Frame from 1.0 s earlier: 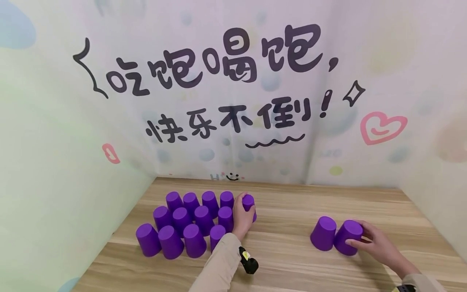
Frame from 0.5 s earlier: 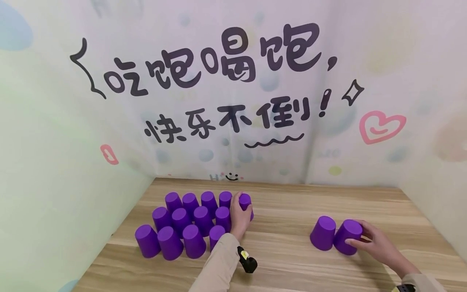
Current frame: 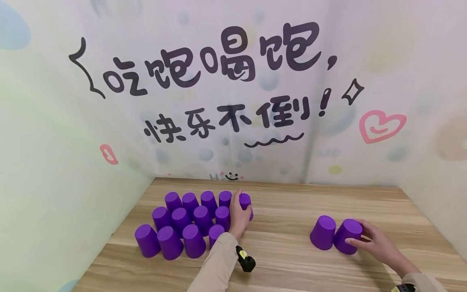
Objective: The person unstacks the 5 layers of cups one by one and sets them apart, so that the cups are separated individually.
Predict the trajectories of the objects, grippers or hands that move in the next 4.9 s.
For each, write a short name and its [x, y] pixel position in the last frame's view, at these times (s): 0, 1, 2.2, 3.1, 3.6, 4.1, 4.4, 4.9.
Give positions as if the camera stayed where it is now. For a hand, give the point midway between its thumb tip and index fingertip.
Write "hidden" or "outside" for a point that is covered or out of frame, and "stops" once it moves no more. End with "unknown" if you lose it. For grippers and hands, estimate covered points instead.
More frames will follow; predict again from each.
purple plastic cup: [323, 232] [323, 232] [293, 214] [243, 224] stops
purple plastic cup: [348, 236] [347, 236] [347, 236] [347, 236] [348, 237] [348, 237] [347, 236] [328, 224]
left hand: [246, 196] [317, 206] [298, 205] [246, 215] [244, 217] stops
right hand: [347, 229] [347, 230] [346, 229] [347, 229] [347, 230] [347, 229] [347, 229] [327, 219]

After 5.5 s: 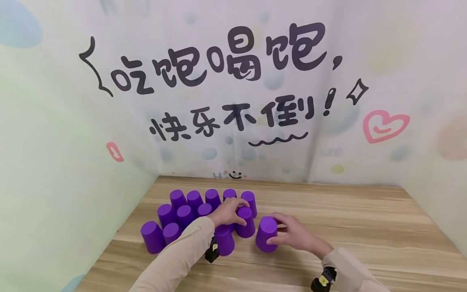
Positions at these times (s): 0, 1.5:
purple plastic cup: [267, 234] [242, 243]
right hand: [264, 229] [240, 239]

